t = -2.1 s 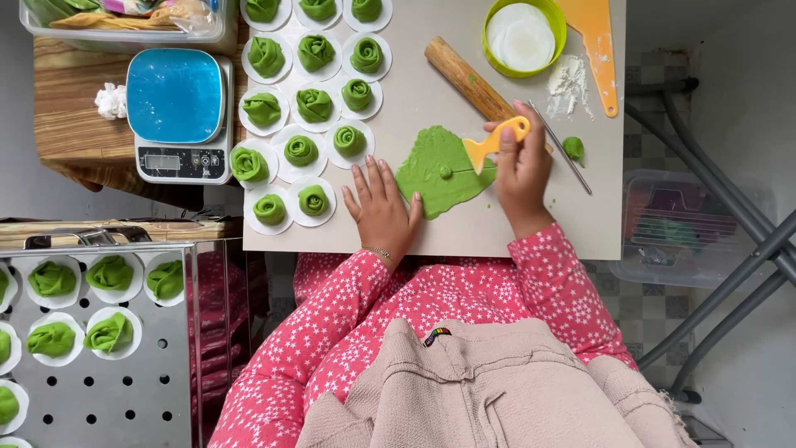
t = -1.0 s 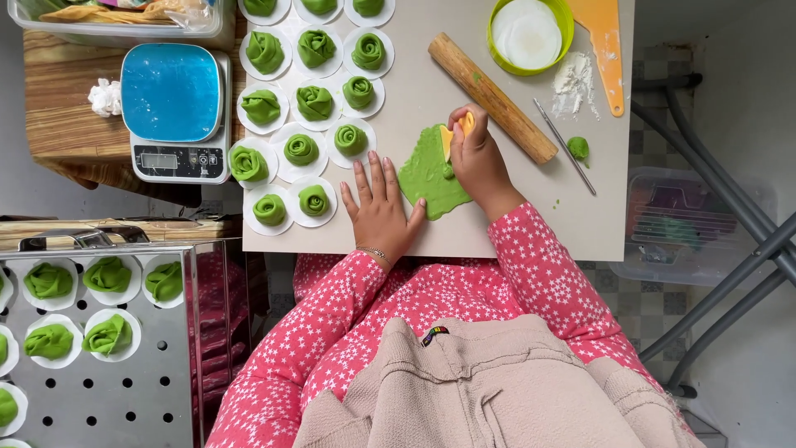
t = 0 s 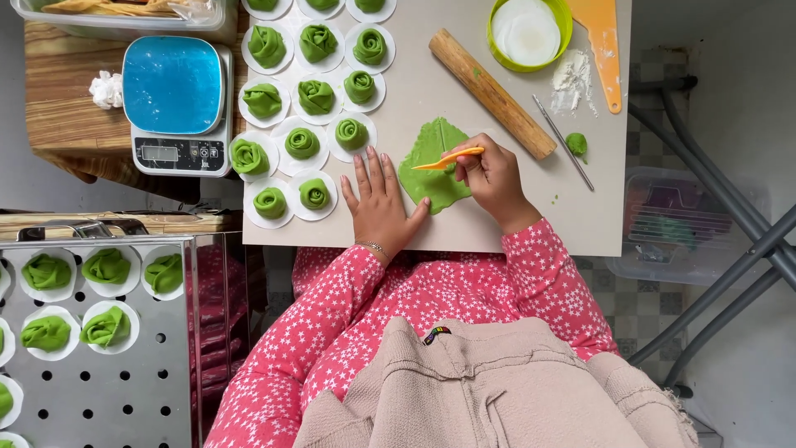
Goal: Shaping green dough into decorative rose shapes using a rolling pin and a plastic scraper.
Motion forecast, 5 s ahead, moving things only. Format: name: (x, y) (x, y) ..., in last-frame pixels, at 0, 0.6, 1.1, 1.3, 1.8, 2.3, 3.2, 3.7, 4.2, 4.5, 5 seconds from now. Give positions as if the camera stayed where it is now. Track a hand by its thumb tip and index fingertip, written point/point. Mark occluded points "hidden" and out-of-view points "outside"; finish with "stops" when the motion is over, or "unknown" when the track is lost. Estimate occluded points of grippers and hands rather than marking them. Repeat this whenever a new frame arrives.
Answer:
small orange plastic scraper: (448, 159) (435, 161) (414, 169) (403, 172) (488, 165) (475, 184) (475, 203) (533, 217) (526, 212) (545, 193) (545, 193)
left hand: (427, 202)/(385, 157) (428, 201)/(384, 157) (428, 206)/(371, 161) (420, 208)/(366, 160) (426, 203)/(375, 156) (423, 202)/(395, 154) (423, 200)/(399, 158) (424, 200)/(402, 158) (425, 200)/(402, 158) (425, 199)/(402, 158) (420, 162)/(428, 149)
right hand: (458, 152)/(453, 156) (442, 156)/(441, 157) (413, 161)/(417, 166) (395, 166)/(400, 171) (500, 152)/(495, 154) (483, 169)/(476, 174) (479, 184)/(473, 192) (521, 217)/(516, 213) (524, 230)/(525, 205) (506, 180)/(500, 164) (462, 144)/(467, 130)

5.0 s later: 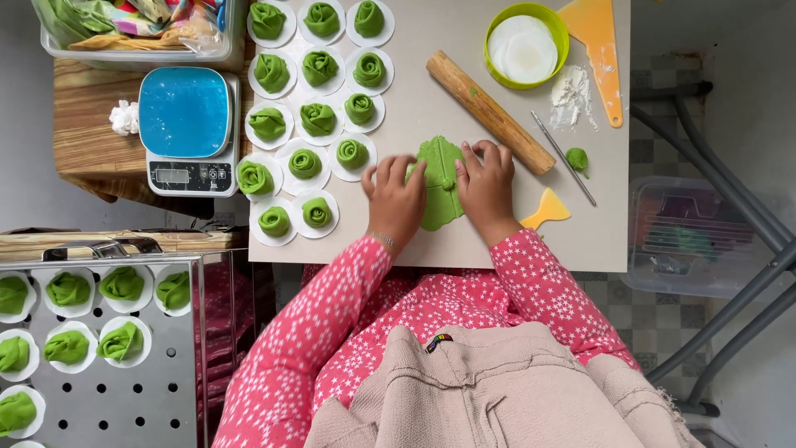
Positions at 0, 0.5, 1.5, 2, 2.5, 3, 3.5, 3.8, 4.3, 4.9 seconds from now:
left hand: (418, 180)/(425, 167) (440, 154)/(456, 141) (456, 156)/(452, 151) (456, 157)/(449, 156) (454, 155)/(448, 154) (436, 170)/(435, 166) (434, 190)/(434, 180) (439, 200)/(439, 178) (444, 206)/(440, 175) (451, 194)/(445, 176)
right hand: (459, 162)/(464, 147) (457, 163)/(462, 154) (457, 163)/(461, 156) (464, 170)/(468, 158) (471, 167)/(474, 165) (466, 166)/(464, 155) stops

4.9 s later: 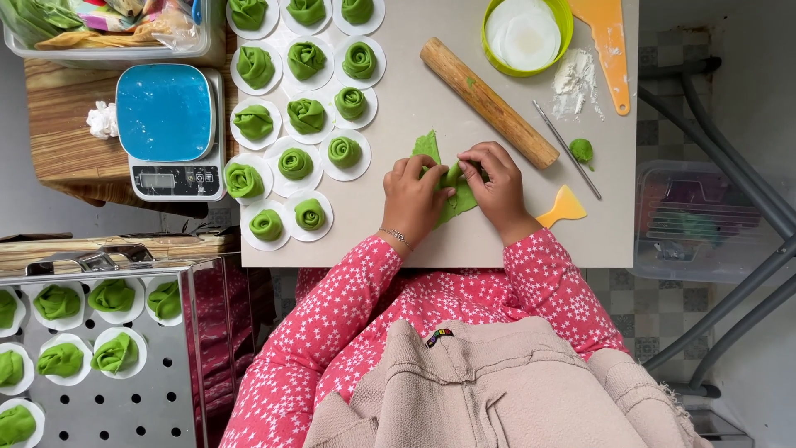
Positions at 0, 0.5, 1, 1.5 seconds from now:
left hand: (451, 191)/(444, 173) (459, 186)/(457, 186) stops

